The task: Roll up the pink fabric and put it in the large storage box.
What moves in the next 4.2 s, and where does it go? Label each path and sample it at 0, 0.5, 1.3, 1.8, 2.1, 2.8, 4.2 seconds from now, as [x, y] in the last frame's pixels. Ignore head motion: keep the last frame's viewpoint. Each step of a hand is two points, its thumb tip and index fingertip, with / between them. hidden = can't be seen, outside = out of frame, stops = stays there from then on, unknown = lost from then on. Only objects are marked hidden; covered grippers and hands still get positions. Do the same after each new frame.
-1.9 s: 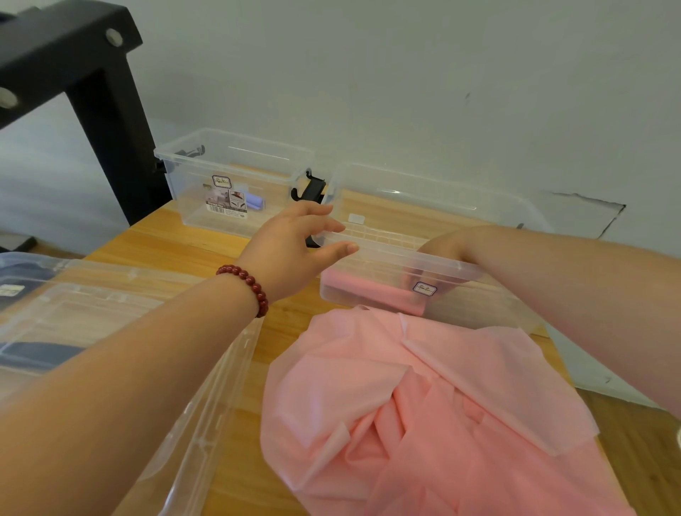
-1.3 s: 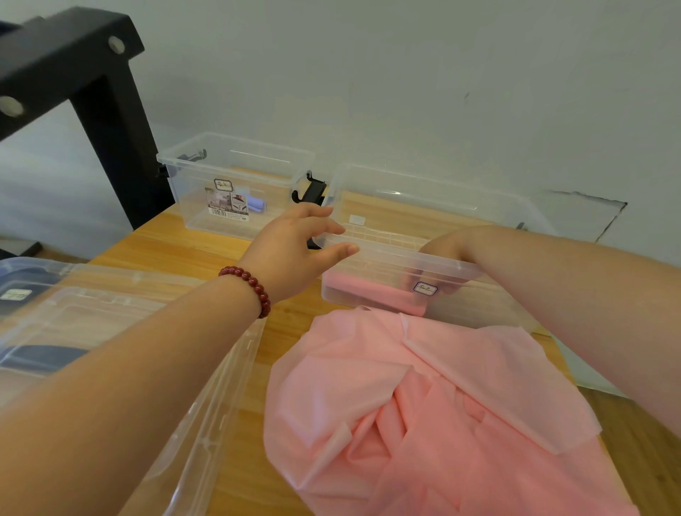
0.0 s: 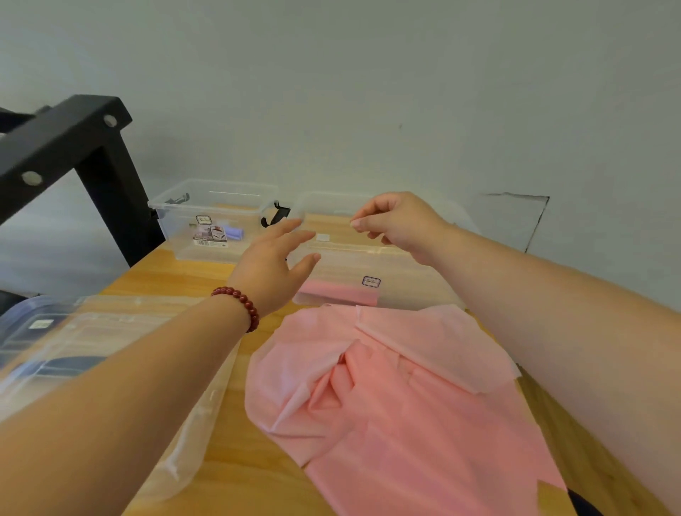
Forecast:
pale pink fabric strip: [442, 343] [442, 343] [400, 335] [401, 316] [401, 322] [373, 337] [386, 293]
left hand: [317, 251]/[314, 227] [340, 301]/[342, 287] [374, 309]/[359, 294] [380, 299]/[376, 309] [363, 293]/[364, 303] [360, 286]/[360, 298] [330, 251]/[331, 221]
right hand: [353, 227]/[356, 223] [381, 293]/[383, 293] [418, 324]/[408, 324] [419, 284]/[407, 281] [415, 283]/[416, 292] [378, 303]/[371, 297] [440, 251]/[452, 222]

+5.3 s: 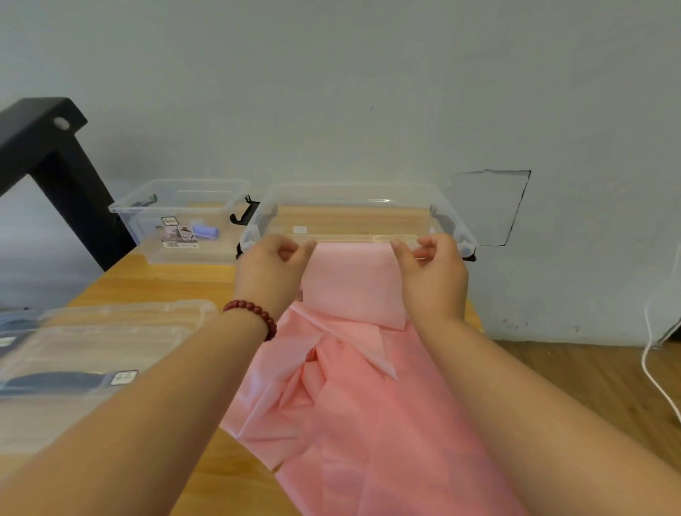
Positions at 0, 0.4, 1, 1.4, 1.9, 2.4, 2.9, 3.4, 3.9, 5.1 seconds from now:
pale pink fabric strip: [354, 282] [371, 271] [371, 276] [374, 281] [372, 283] [373, 284] [370, 281] [364, 288] [359, 312] [359, 312]
salmon pink fabric strip: [346, 410] [346, 410] [346, 410] [346, 410] [346, 410] [346, 410] [346, 410] [346, 410] [325, 463] [285, 484]
left hand: [311, 238]/[301, 250] [324, 257]/[326, 250] [328, 230]/[306, 231] [330, 275]/[323, 263] [332, 287]/[321, 265] [331, 281]/[323, 264] [331, 275]/[326, 290] [326, 278]/[331, 286] [310, 288]/[316, 275] [287, 309]/[281, 323]
right hand: [394, 239]/[415, 243] [411, 218]/[405, 226] [410, 228]/[435, 229] [404, 272]/[416, 268] [398, 292]/[405, 306] [408, 273]/[407, 294] [403, 242]/[398, 233] [350, 324]/[369, 300] [311, 404]/[321, 363] [320, 369]/[328, 362]

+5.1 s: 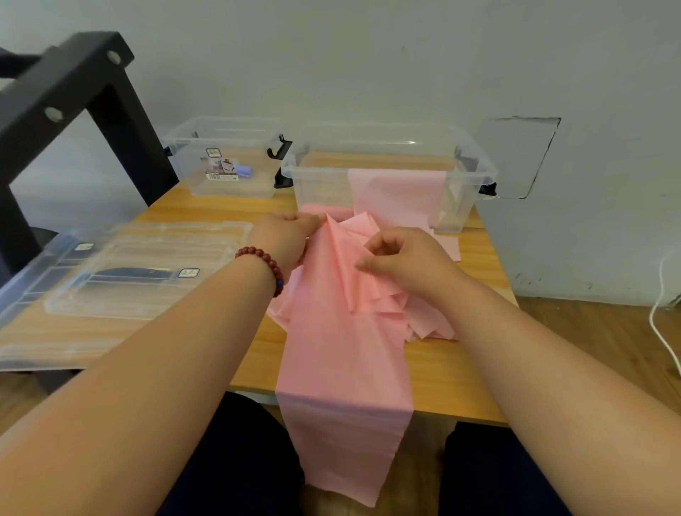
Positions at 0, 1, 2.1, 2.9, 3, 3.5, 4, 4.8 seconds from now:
pale pink fabric strip: [397, 202] [397, 202] [397, 202] [397, 202] [397, 202] [397, 202] [401, 195] [405, 172]
salmon pink fabric strip: [340, 298] [330, 292] [340, 300] [337, 299] [336, 305] [326, 284] [345, 277] [345, 277]
left hand: [326, 216]/[322, 227] [321, 190]/[319, 204] [331, 222]/[324, 238] [331, 224]/[322, 225] [336, 263]/[325, 249] [320, 225]/[327, 216] [354, 190]/[348, 179] [362, 141]/[364, 154]
right hand: [353, 264]/[360, 259] [342, 244]/[354, 250] [354, 212]/[363, 229] [369, 214]/[379, 233] [380, 208]/[389, 232] [394, 229]/[393, 222] [419, 202]/[425, 205] [408, 184]/[413, 200]

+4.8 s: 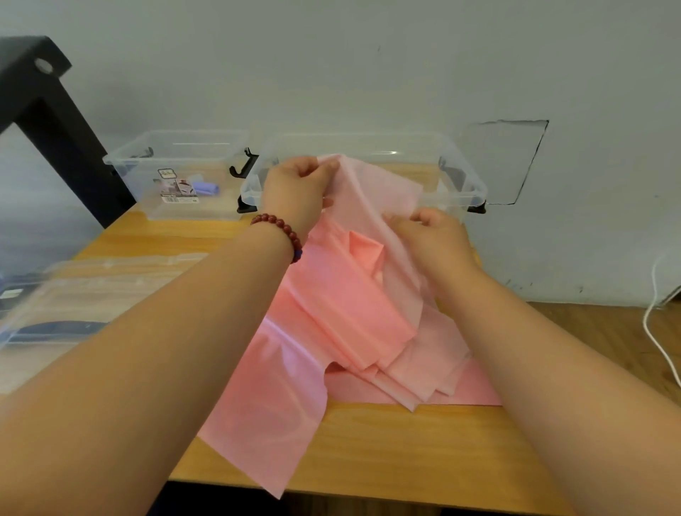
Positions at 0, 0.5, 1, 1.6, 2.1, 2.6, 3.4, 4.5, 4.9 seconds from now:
pale pink fabric strip: [378, 218] [390, 236] [385, 241] [391, 258] [394, 249] [386, 240] [379, 245] [383, 225] [381, 241]
salmon pink fabric strip: [319, 314] [319, 314] [323, 339] [314, 332] [305, 322] stops
left hand: [331, 163]/[334, 178] [333, 222]/[323, 231] [357, 300]/[353, 259] [343, 280]/[334, 247] [355, 207]/[355, 217] [326, 146]/[331, 150] [325, 160]/[319, 153] [333, 166]/[327, 136] [328, 181]/[302, 187]
right hand: [387, 211]/[394, 228] [408, 181]/[402, 176] [378, 250]/[384, 254] [393, 169]/[397, 181] [404, 157]/[404, 158] [411, 172]/[410, 168] [404, 180]/[430, 171] [408, 160]/[418, 125] [413, 174]/[440, 172]

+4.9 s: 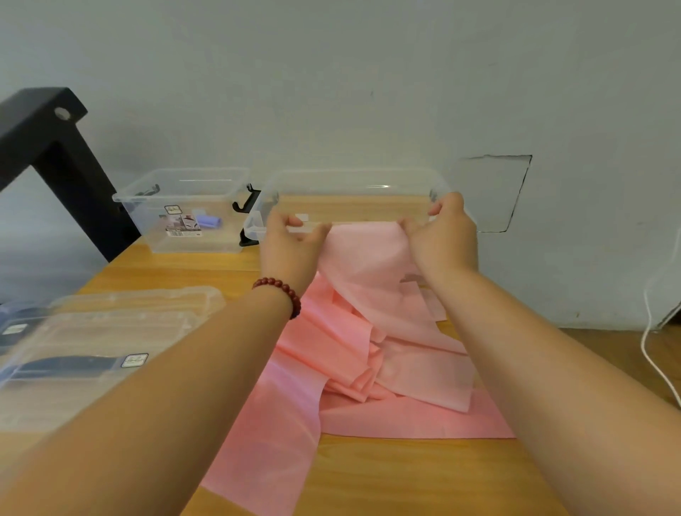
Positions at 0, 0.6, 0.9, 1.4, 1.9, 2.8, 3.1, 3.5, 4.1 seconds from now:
pale pink fabric strip: [378, 277] [389, 276] [390, 276] [382, 292] [384, 257] [376, 262] [388, 269] [381, 285] [380, 257]
left hand: [327, 218]/[302, 223] [329, 195]/[337, 193] [337, 215]/[326, 215] [346, 262]/[340, 264] [349, 228]/[336, 189] [335, 210]/[343, 206] [333, 216]/[327, 201] [329, 221]/[305, 226] [330, 202]/[338, 191]
right hand: [406, 211]/[431, 209] [399, 207]/[391, 197] [408, 206]/[412, 166] [389, 258]/[399, 261] [396, 208]/[391, 186] [409, 207]/[401, 207] [408, 210]/[428, 202] [405, 227]/[428, 235] [418, 200]/[412, 192]

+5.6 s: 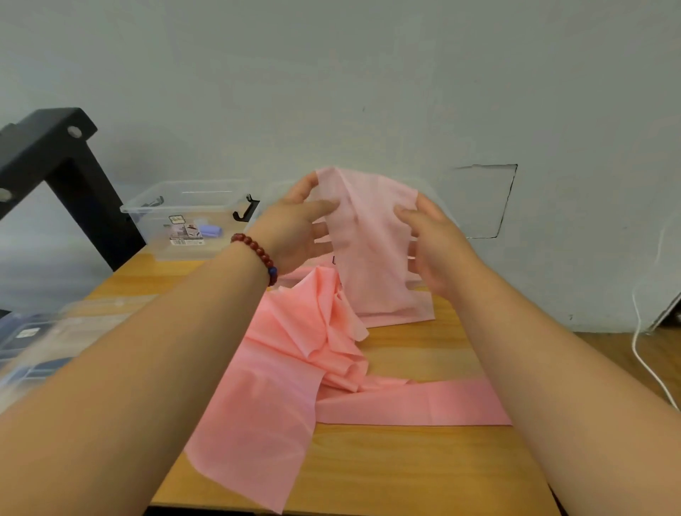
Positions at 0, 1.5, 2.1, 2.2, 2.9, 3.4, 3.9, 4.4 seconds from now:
pale pink fabric strip: [372, 250] [368, 274] [372, 272] [370, 269] [378, 265] [361, 269] [350, 278] [352, 273]
left hand: [339, 205]/[340, 178] [316, 217]/[309, 222] [328, 252]/[328, 256] [326, 229]/[330, 233] [340, 251]/[346, 252] [339, 217]/[349, 219] [327, 251]/[338, 226] [323, 239]/[312, 220]
right hand: [390, 209]/[386, 194] [403, 217]/[418, 209] [402, 227]/[396, 258] [382, 236]/[382, 257] [393, 229]/[386, 226] [381, 224]/[376, 186] [379, 256]/[379, 229] [377, 229]/[402, 210]

